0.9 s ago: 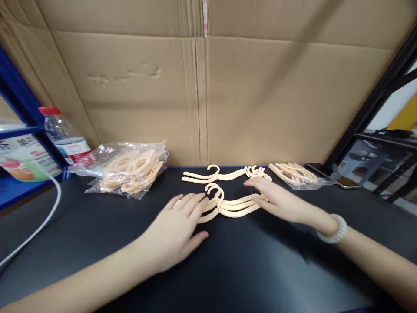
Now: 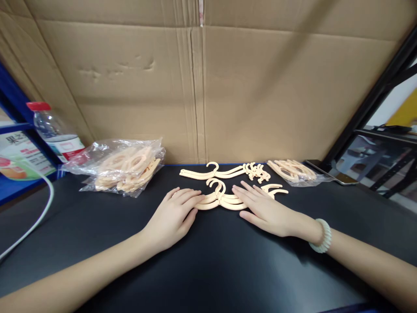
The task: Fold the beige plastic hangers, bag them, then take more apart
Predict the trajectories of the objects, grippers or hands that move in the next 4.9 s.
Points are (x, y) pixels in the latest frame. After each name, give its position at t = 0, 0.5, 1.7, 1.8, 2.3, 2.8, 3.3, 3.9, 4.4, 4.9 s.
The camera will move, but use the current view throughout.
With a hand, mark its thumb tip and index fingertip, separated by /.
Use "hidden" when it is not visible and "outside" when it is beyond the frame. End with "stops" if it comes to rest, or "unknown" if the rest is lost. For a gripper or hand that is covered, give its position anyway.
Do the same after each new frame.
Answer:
beige plastic hanger: (214, 176) (214, 176) (214, 176) (214, 176) (214, 176) (214, 176) (214, 176) (212, 178) (210, 162) (211, 171)
small beige hanger end piece: hidden hidden hidden hidden hidden hidden (254, 174) (252, 171) (270, 151) (250, 164)
left hand: (195, 209)/(206, 200) (195, 211)/(197, 216) (192, 209)/(200, 202) (192, 210)/(200, 202) (195, 211)/(200, 214) (198, 214)/(201, 219) (188, 179)/(191, 170) (184, 178)/(186, 181) (177, 176)/(179, 175) (182, 185)/(188, 182)
right hand: (241, 215)/(232, 191) (242, 208)/(235, 208) (242, 209)/(236, 212) (243, 209)/(236, 212) (240, 226)/(236, 229) (240, 229)/(231, 229) (260, 173)/(254, 173) (257, 173)/(251, 176) (276, 156)/(275, 151) (262, 177)/(260, 165)

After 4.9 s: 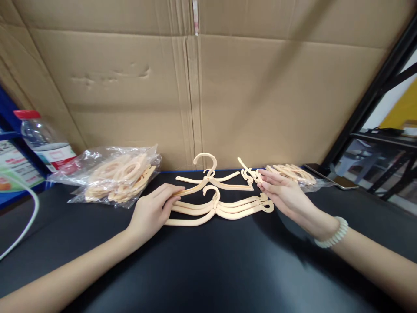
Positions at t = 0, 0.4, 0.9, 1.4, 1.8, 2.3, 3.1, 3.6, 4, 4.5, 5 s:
beige plastic hanger: (208, 179) (213, 188) (209, 184) (210, 184) (212, 190) (212, 189) (211, 186) (210, 184) (209, 182) (205, 176) (209, 194)
small beige hanger end piece: (248, 170) (253, 187) (269, 168) (269, 173) (266, 175) (264, 175) (268, 173) (271, 171) (273, 172) (273, 172) (274, 192)
left hand: (177, 195)/(184, 191) (179, 198)/(185, 196) (179, 198)/(183, 196) (179, 197)/(183, 196) (179, 198)/(184, 197) (179, 198)/(184, 197) (177, 198)/(183, 196) (177, 199)/(184, 197) (176, 199)/(184, 197) (169, 195)/(180, 188) (155, 218)/(171, 216)
right hand: (260, 184)/(258, 171) (252, 190)/(247, 185) (256, 183)/(261, 181) (259, 183)/(263, 186) (255, 187)/(260, 189) (255, 188)/(260, 188) (252, 192)/(261, 188) (252, 189)/(262, 185) (253, 188)/(262, 186) (265, 175)/(260, 173) (275, 186)/(274, 185)

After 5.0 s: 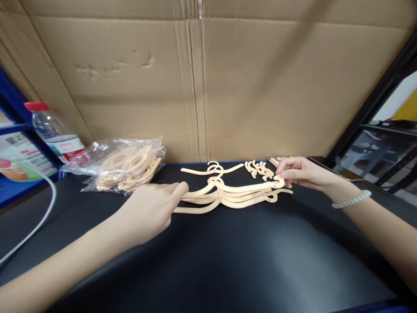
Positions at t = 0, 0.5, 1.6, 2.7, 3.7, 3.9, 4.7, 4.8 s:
beige plastic hanger: (215, 183) (220, 192) (220, 189) stops
small beige hanger end piece: (279, 181) (273, 186) (270, 183) hidden (275, 182) stops
left hand: (163, 205)/(178, 203) (167, 216)/(186, 214) (188, 207)/(187, 209) (198, 214)/(199, 225) (204, 231)/(216, 236) stops
right hand: (280, 176)/(278, 175) (278, 197)/(279, 195) (277, 196)/(276, 193) (268, 198)/(272, 202) (241, 240)/(228, 240) stops

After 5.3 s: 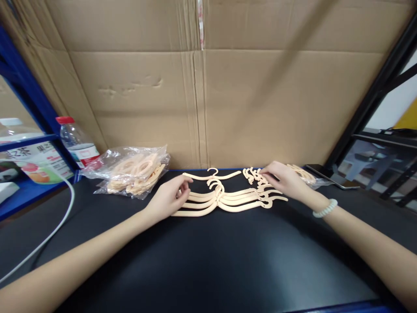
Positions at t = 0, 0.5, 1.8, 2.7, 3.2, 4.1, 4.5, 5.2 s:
beige plastic hanger: (213, 177) (213, 177) (216, 175) (222, 195) (216, 186) (210, 183) (209, 183) (215, 191)
small beige hanger end piece: hidden (254, 176) (259, 173) (266, 173) (261, 177) (270, 168) (267, 169) (258, 179)
left hand: (189, 189)/(192, 185) (186, 175)/(190, 170) (189, 201)/(192, 196) (192, 217)/(198, 217) (190, 211)/(195, 211) (185, 208)/(189, 209) stops
right hand: (263, 175)/(259, 177) (259, 179)/(252, 180) (265, 177)/(257, 179) (265, 169)/(264, 171) (260, 169)/(267, 172) (257, 174)/(258, 176) (258, 183)/(262, 186) (256, 195)/(259, 198)

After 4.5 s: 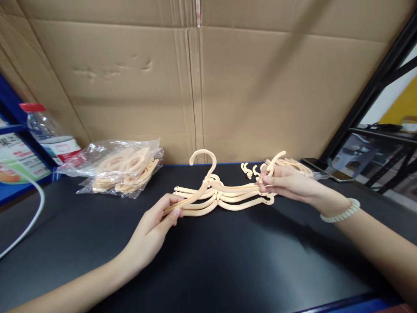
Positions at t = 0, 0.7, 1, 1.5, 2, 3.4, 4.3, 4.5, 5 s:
beige plastic hanger: (209, 180) (216, 189) (219, 192) (215, 187) (207, 180) (217, 197) (214, 189) stops
small beige hanger end piece: (272, 163) (262, 174) (262, 176) (263, 170) (275, 160) (267, 181) hidden hidden hidden
left hand: (182, 208)/(186, 208) (183, 208)/(187, 208) (183, 210)/(187, 211) (181, 209)/(186, 210) (185, 210)/(186, 213) (202, 244)/(208, 210) (197, 222)/(202, 197) stops
right hand: (262, 179)/(265, 181) (259, 192)/(263, 194) (259, 195)/(261, 194) (254, 195)/(261, 190) (266, 165)/(261, 170) (244, 220)/(238, 186) (245, 165)/(257, 168) (241, 171)/(245, 170) (249, 168)/(240, 168)

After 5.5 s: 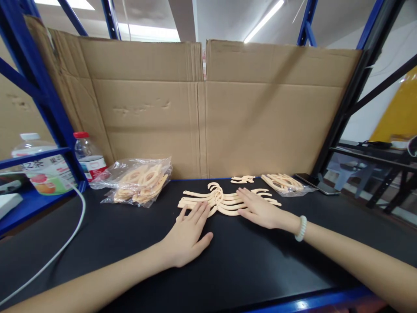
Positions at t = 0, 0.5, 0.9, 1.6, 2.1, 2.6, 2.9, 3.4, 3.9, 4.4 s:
beige plastic hanger: (218, 210) (219, 197) stops
beige plastic hanger: (218, 206) (219, 194) stops
beige plastic hanger: (218, 202) (219, 191) stops
beige plastic hanger: (217, 194) (218, 186) stops
beige plastic hanger: (216, 198) (217, 189) stops
small beige hanger end piece: (260, 190) (258, 182) (253, 181) stops
small beige hanger end piece: hidden hidden hidden hidden hidden hidden hidden (244, 179) (240, 173) (191, 218)
left hand: (211, 232)/(212, 206) (216, 212)/(215, 194) (217, 247)/(231, 232) (216, 247)/(231, 233) (217, 245)/(231, 233) (217, 245)/(232, 233) (216, 246)/(231, 234) (216, 246)/(231, 233) (214, 241)/(229, 226) (214, 214)/(213, 219)
right hand: (239, 210)/(235, 192) (236, 199)/(234, 186) (234, 212)/(224, 209) (233, 220)/(222, 219) (236, 219)/(222, 218) (243, 183)/(236, 183) (251, 174)/(247, 175) (250, 176)/(247, 178) (248, 169)/(244, 170) (210, 217)/(213, 219)

